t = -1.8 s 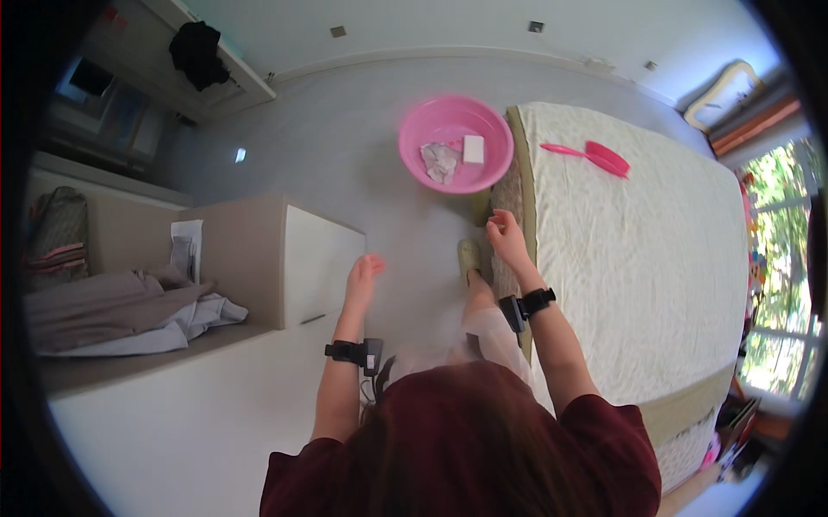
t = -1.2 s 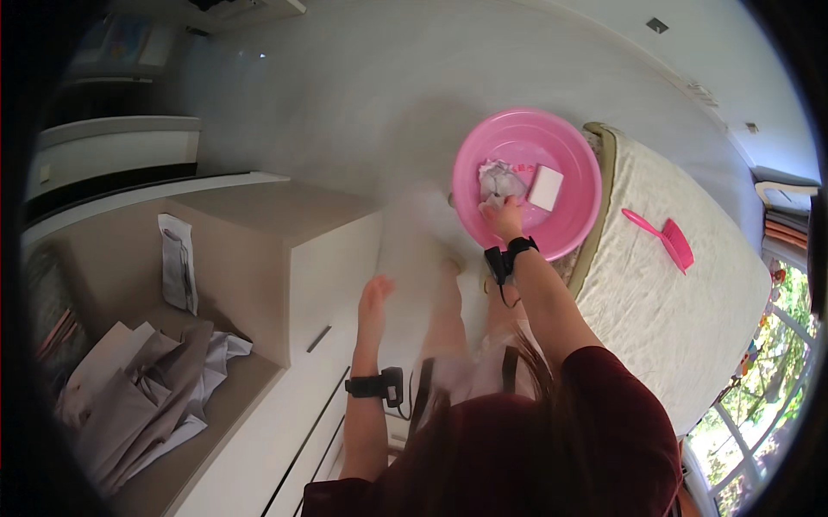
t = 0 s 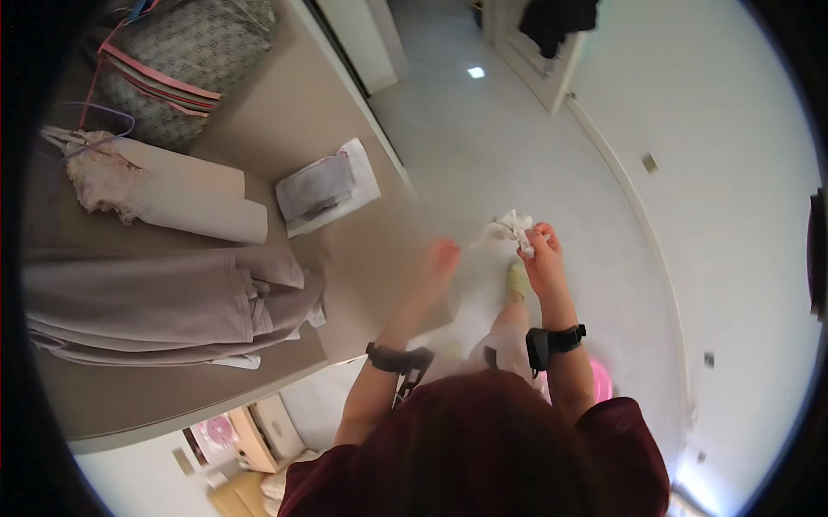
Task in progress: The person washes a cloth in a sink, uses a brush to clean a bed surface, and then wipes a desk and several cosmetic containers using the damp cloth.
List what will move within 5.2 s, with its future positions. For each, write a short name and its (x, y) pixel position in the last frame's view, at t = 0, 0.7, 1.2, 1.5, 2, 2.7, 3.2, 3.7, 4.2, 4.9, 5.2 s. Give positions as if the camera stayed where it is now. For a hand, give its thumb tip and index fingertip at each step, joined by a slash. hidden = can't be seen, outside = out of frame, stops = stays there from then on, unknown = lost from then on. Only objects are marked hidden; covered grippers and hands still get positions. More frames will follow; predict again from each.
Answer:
white cloth: (510, 230) (515, 137) (498, 55) (483, 32) (437, 4) outside outside outside outside outside outside
left hand: (451, 257)/(452, 243) (474, 131)/(466, 127) (460, 17)/(458, 15) outside outside outside outside outside outside outside outside
right hand: (530, 231)/(536, 230) (531, 85)/(535, 83) (497, 1)/(500, 1) outside outside outside outside outside outside outside outside

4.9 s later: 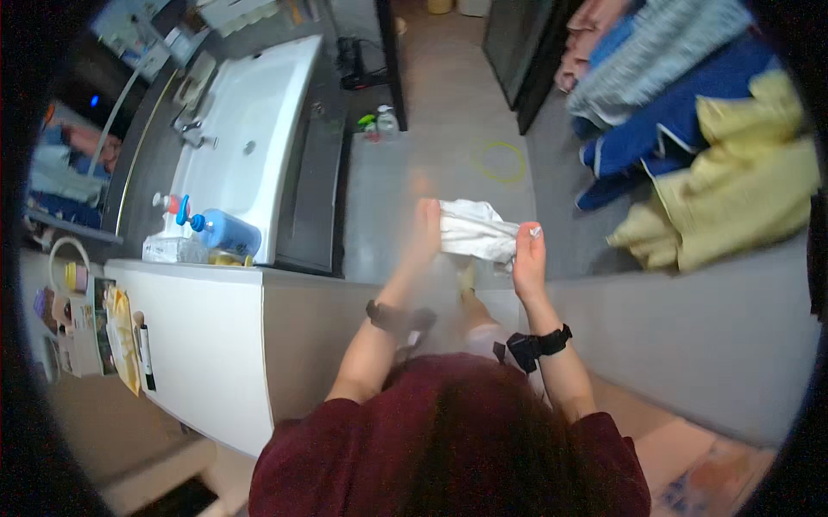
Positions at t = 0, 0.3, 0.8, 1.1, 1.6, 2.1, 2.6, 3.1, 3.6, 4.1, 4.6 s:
white cloth: (477, 231) (395, 135) (275, 115) (271, 143) (274, 151) (278, 158) (281, 165) (267, 168) (280, 163) hidden hidden
left hand: (432, 202)/(436, 210) (360, 135)/(361, 145) (256, 128)/(262, 132) (253, 151)/(255, 165) (279, 176)/(286, 170) (269, 174)/(278, 174) (278, 182)/(283, 191) (260, 182)/(271, 175) (267, 177)/(276, 176) (285, 203)/(284, 218) (280, 202)/(283, 215)
right hand: (523, 228)/(516, 230) (419, 103)/(417, 113) (266, 92)/(270, 94) (263, 131)/(268, 129) (271, 166)/(277, 169) (263, 164)/(270, 167) (275, 144)/(276, 142) (263, 162)/(273, 164) (271, 151)/(275, 152) (314, 118)/(303, 135) (297, 181)/(296, 181)

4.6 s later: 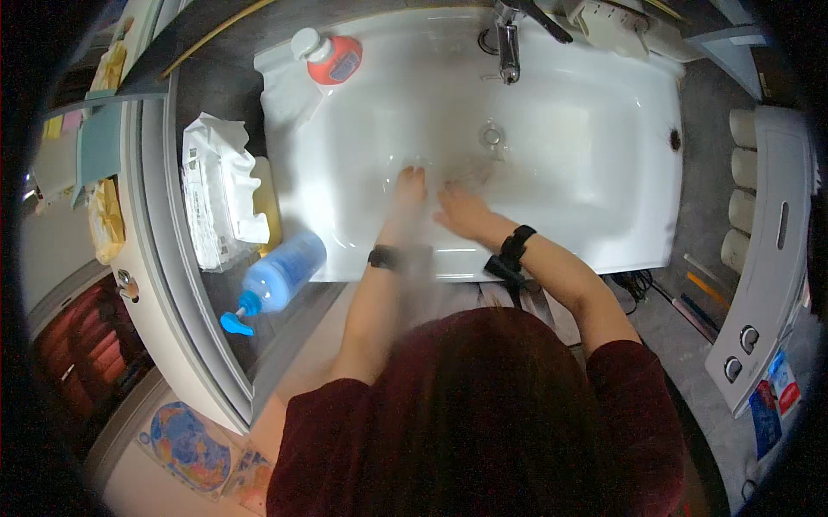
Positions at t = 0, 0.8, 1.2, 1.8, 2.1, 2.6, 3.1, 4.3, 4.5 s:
white cloth: hidden (455, 161) (467, 174) (485, 147) (486, 144) (435, 176) (448, 186) (451, 182) (466, 170)
left hand: (420, 172)/(411, 166) (441, 148)/(465, 155) (441, 147)/(460, 153) (487, 168)/(488, 155) (491, 158)/(478, 134) (443, 167)/(429, 161) (461, 198)/(446, 173) (429, 158)/(453, 156) (428, 159)/(439, 160)
right hand: (435, 223)/(447, 201) (449, 170)/(448, 179) (482, 151)/(486, 152) (589, 104)/(593, 91) (595, 29)/(598, 25) (516, 98)/(532, 78) (460, 161)/(458, 169) (437, 161)/(445, 159) (482, 144)/(491, 140)

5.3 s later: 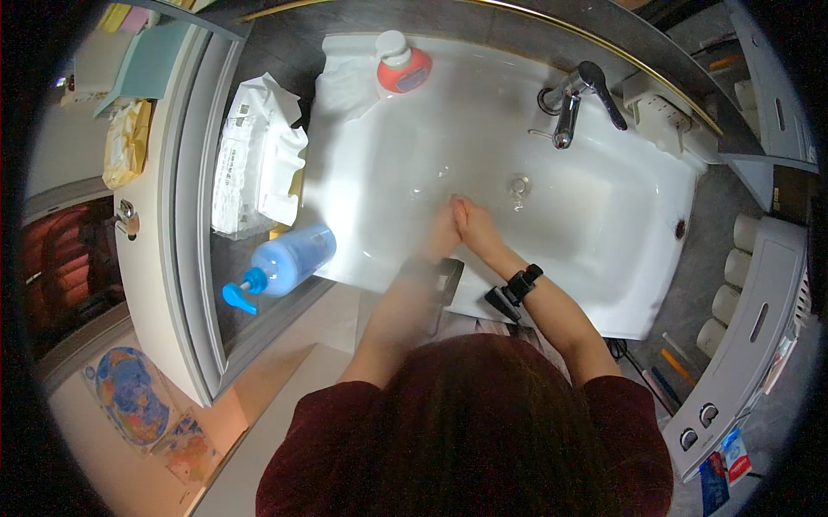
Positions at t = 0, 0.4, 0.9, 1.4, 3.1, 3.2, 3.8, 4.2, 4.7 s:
white cloth: (493, 204) (494, 202) (474, 206) (480, 221) (430, 197) (428, 197) (534, 164) (545, 159) (535, 167)
faucet lever handle: (602, 93) (602, 93) (602, 93) (602, 93) (602, 93) (602, 93) (600, 86) (587, 75) (580, 70)
left hand: (460, 205)/(467, 204) (466, 191)/(473, 195) (462, 182)/(482, 191) (477, 194)/(489, 199) (432, 194)/(429, 182) (431, 194)/(428, 182) (540, 152)/(542, 154) (550, 150)/(555, 148) (546, 163)/(545, 167)
right hand: (453, 203)/(457, 206) (512, 197)/(513, 184) (471, 207)/(477, 210) (480, 199)/(487, 200) (471, 249)/(475, 238) (477, 245)/(484, 234) (600, 110)/(615, 87) (581, 80)/(580, 68) (577, 76)/(577, 63)

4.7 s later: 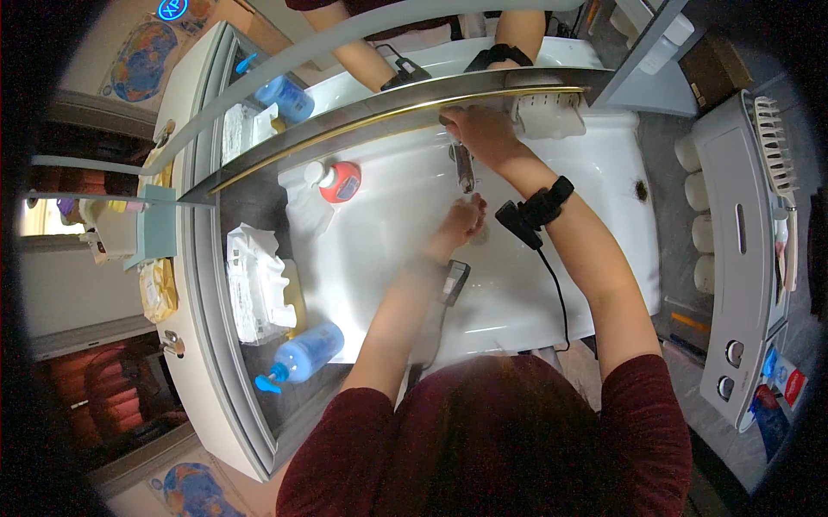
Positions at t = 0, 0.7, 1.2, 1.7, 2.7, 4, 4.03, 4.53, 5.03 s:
white cloth: (474, 213) (476, 208) (469, 214) (479, 214) (468, 216) (472, 217) (473, 217) (484, 237) (487, 245)
faucet lever handle: (450, 120) (471, 121) stops
left hand: (481, 205)/(482, 209) (473, 199)/(477, 192) (456, 209)/(459, 205) (427, 215)/(437, 215) (431, 175)/(435, 167) (488, 159)/(501, 148) (486, 158)/(499, 148) (421, 228)/(425, 212) (409, 254)/(412, 240)
right hand: (448, 127)/(445, 116) (475, 197)/(481, 187) (471, 194)/(467, 198) (466, 216)/(462, 214) (466, 194)/(459, 202) (469, 196)/(462, 198) (469, 199)/(464, 198) (473, 240)/(468, 240) (478, 234)/(487, 251)

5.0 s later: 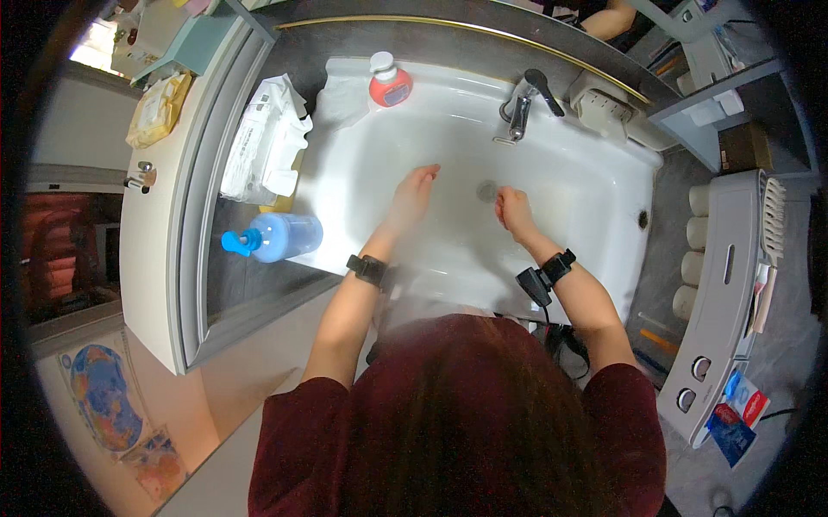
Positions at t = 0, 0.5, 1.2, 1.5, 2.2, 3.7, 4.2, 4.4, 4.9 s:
white cloth: (502, 200) (515, 199) (507, 228) (475, 246) (251, 413) (137, 205) (160, 100) (176, 46) (164, 41)
left hand: (428, 178)/(434, 168) (414, 184)/(422, 176) (393, 229)/(398, 216) (367, 288)/(365, 274) (249, 418)/(240, 409) (136, 205)/(140, 199) (150, 108)/(154, 105) (150, 83)/(155, 82) (165, 43)/(169, 39)
right hand: (499, 187)/(499, 207) (509, 196)/(505, 200) (510, 214)/(506, 219) (468, 250)/(471, 236) (244, 407)/(243, 403) (136, 192)/(135, 188) (164, 90)/(169, 91) (176, 42)/(179, 44) (161, 41)/(164, 38)

